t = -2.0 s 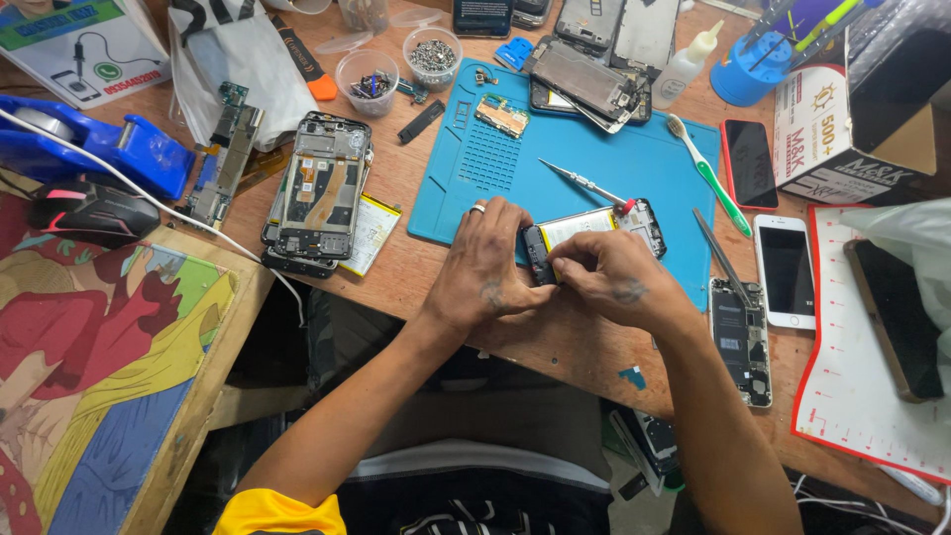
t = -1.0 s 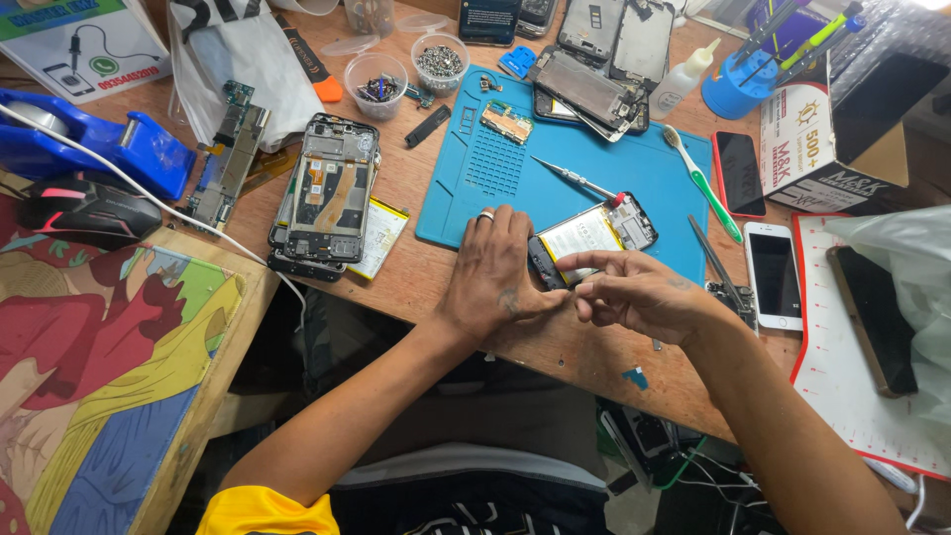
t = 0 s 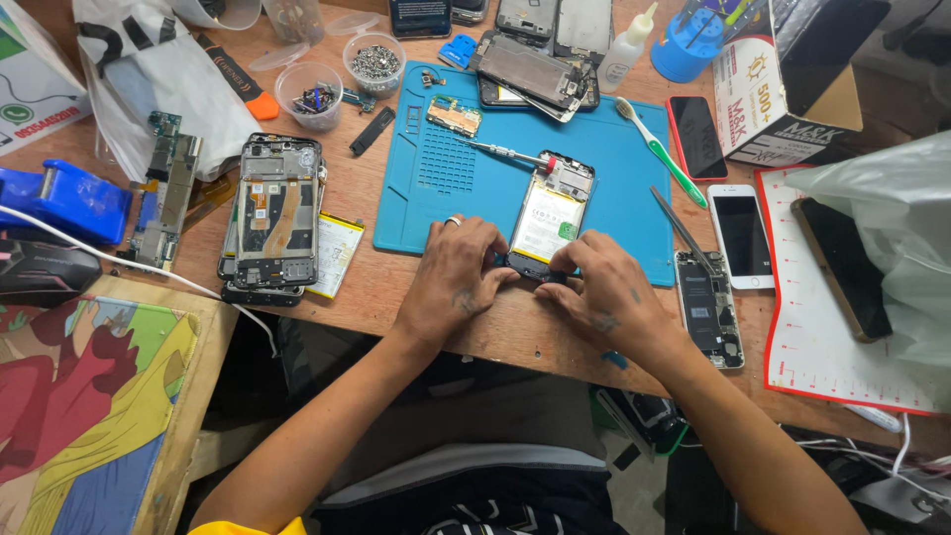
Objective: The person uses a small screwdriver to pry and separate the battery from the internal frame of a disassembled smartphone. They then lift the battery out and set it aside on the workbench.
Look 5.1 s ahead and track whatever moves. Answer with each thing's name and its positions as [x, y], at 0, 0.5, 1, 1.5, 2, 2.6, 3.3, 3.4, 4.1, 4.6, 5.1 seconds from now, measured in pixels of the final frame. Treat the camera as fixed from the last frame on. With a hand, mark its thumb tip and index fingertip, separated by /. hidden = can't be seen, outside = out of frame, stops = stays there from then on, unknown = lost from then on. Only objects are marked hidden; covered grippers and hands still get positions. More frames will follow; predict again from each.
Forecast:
small black speaker module: [530, 267] [528, 267] [524, 268] [519, 248] [480, 251] [380, 168] stops
left hand: [516, 275]/[501, 254] [529, 283]/[527, 250] [527, 283]/[522, 257] [503, 254]/[502, 242] [467, 272]/[448, 255] [395, 189]/[373, 190] [503, 273]/[495, 250] [521, 290]/[511, 261] [528, 294]/[514, 281] stops
right hand: [542, 293]/[563, 268] [538, 295]/[563, 271] [548, 281]/[571, 276] [541, 257]/[544, 247] [505, 255]/[509, 236] [529, 239]/[536, 218] [563, 248]/[561, 237] [567, 254]/[566, 244] [558, 284]/[559, 265] [570, 290]/[564, 270] [569, 285]/[571, 270]

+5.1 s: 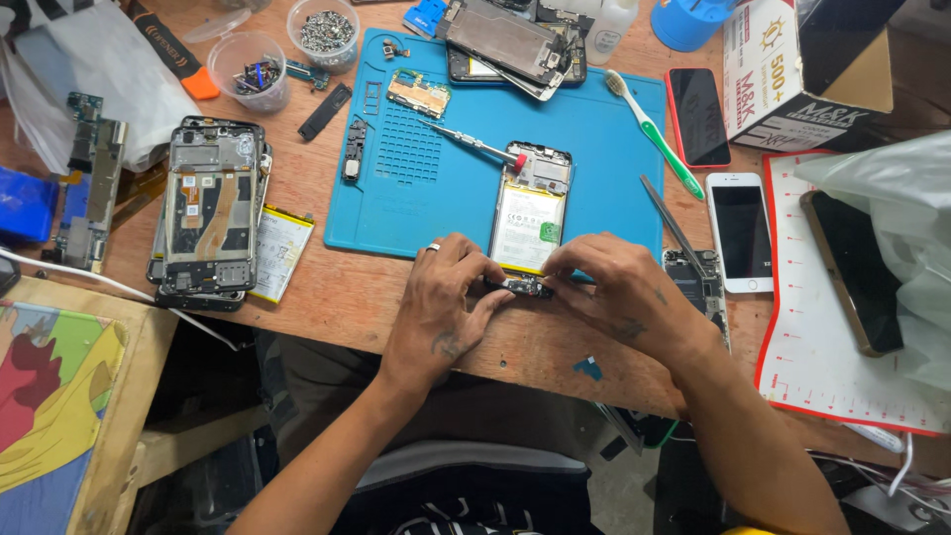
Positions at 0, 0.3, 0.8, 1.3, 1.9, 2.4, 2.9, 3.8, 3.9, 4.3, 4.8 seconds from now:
disassembled smartphone frame: [530, 220] [531, 219] [541, 220] [569, 209] [605, 209] [663, 191] [551, 214] [526, 228] [525, 229] [522, 234] [496, 223]
white battery with yellow edges and green tab: [529, 230] [529, 229] [539, 230] [569, 219] [605, 218] [656, 203] [557, 234] [538, 251] [538, 250] [535, 255] [510, 244]
left hand: [510, 299]/[496, 285] [510, 298]/[496, 284] [528, 287]/[504, 227] [551, 217]/[518, 189] [574, 212]/[583, 202] [631, 192]/[654, 188] [561, 204]/[567, 196] [538, 219]/[554, 210] [536, 220]/[551, 215] [533, 224]/[550, 210] [504, 215]/[524, 173]
right hand: [551, 288]/[552, 272] [551, 284]/[552, 268] [568, 247]/[586, 215] [600, 244]/[611, 206] [633, 212]/[646, 184] [653, 208]/[688, 180] [599, 225]/[611, 189] [557, 237]/[560, 216] [553, 240]/[553, 222] [569, 231]/[588, 215] [542, 248]/[559, 211]

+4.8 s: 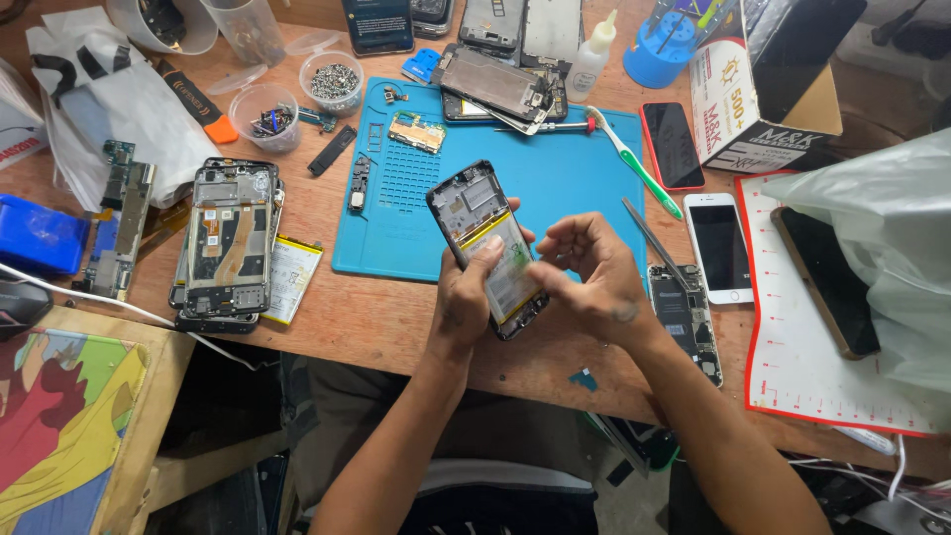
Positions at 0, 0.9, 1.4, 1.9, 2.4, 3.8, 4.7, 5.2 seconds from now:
disassembled smartphone frame: [487, 250] [484, 255] [490, 253] [489, 249] [518, 257] [517, 286] [504, 300] [501, 278]
white battery with yellow edges and green tab: [501, 269] [493, 275] [501, 275] [501, 270] [519, 277] [510, 304] [501, 317] [499, 303]
left hand: [495, 242]/[513, 202] [482, 262]/[515, 201] [489, 267]/[521, 203] [496, 264]/[519, 196] [544, 243]/[552, 212] [563, 301]/[560, 260] [547, 326]/[550, 275] [529, 273]/[546, 235]
right hand: [533, 272]/[548, 237] [536, 269]/[529, 256] [544, 250]/[538, 253] [533, 261]/[540, 259] [537, 271]/[544, 264] [535, 315]/[533, 313] [535, 327]/[533, 338] [534, 309]/[543, 322]

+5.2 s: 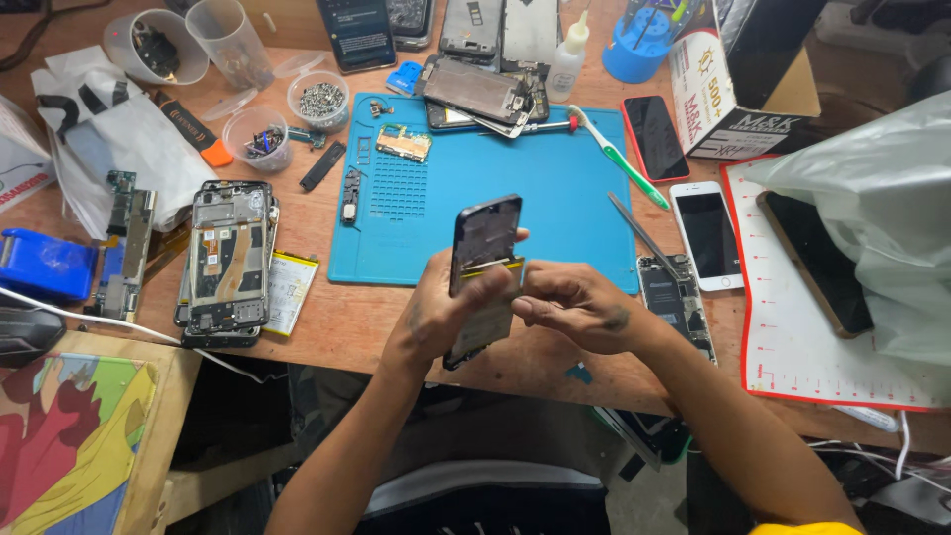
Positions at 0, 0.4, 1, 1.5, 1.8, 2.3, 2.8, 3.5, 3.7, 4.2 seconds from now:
disassembled smartphone frame: [481, 279] [488, 240] [466, 227] [466, 230] [459, 259] [435, 232] [446, 243] [466, 249] [462, 246] [430, 270]
white battery with yellow edges and green tab: [487, 305] [511, 291] [525, 276] [525, 277] [554, 248] [582, 217] [661, 170] [625, 107] [629, 99] [527, 227]
left hand: [504, 272]/[525, 235] [484, 233]/[518, 220] [479, 239]/[466, 182] [479, 260]/[462, 188] [454, 296]/[443, 193] [363, 214]/[446, 176] [385, 215]/[461, 189] [408, 212]/[489, 197] [402, 211]/[482, 193] [350, 235]/[449, 204]
right hand: [521, 309]/[531, 321] [542, 299]/[529, 303] [512, 288]/[513, 254] [513, 284]/[519, 258] [542, 243]/[540, 240] [572, 236]/[575, 206] [658, 178]/[686, 128] [624, 113]/[642, 75] [633, 110]/[642, 98] [557, 258]/[546, 220]

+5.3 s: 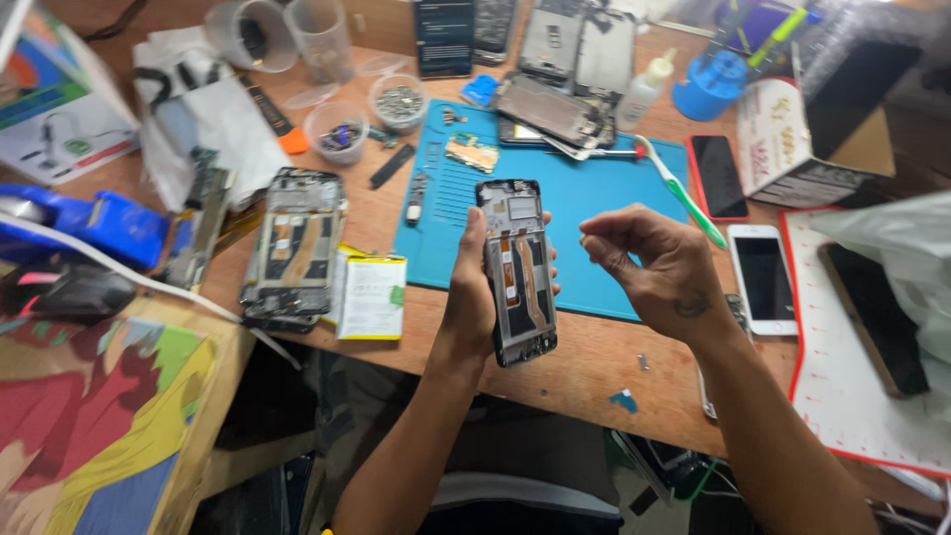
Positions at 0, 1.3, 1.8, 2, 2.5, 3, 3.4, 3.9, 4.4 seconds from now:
disassembled smartphone frame: [517, 272] [543, 260] [527, 249] [533, 252] [540, 257] [551, 258] [560, 261] [555, 266] [542, 250]
left hand: [464, 211]/[545, 216] [508, 202]/[570, 212] [480, 202]/[545, 191] [491, 206]/[554, 196] [499, 208]/[557, 202] [523, 217]/[573, 218] [528, 219]/[557, 268] [520, 213]/[577, 228] [497, 205]/[563, 200]
right hand: [589, 247]/[587, 232] [584, 256]/[587, 247] [568, 262]/[584, 247] [568, 256]/[583, 244] [572, 253]/[578, 251] [532, 266]/[547, 262] [548, 257]/[553, 265] [548, 260]/[559, 268] [525, 294]/[538, 305]

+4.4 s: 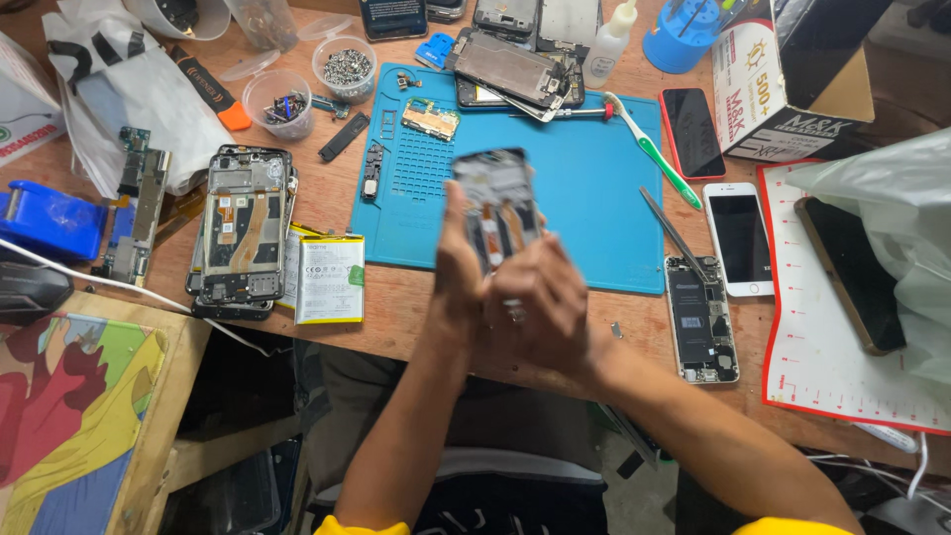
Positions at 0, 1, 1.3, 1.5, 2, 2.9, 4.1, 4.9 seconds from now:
disassembled smartphone frame: [501, 230] [470, 228] [468, 228] [464, 223] [496, 212] [494, 210] [501, 220] [516, 222]
left hand: [448, 185]/[522, 174] [406, 184]/[482, 167] [405, 185]/[478, 167] [404, 188]/[473, 166] [447, 188]/[508, 189] [450, 183]/[510, 188] [466, 186]/[525, 213] [488, 188]/[534, 222]
right hand: [481, 280]/[494, 291] [510, 285]/[519, 236] [508, 273]/[500, 262] [481, 312]/[497, 277] [484, 281]/[494, 275] [486, 276]/[497, 268] [485, 282]/[512, 283] [498, 281]/[516, 287]

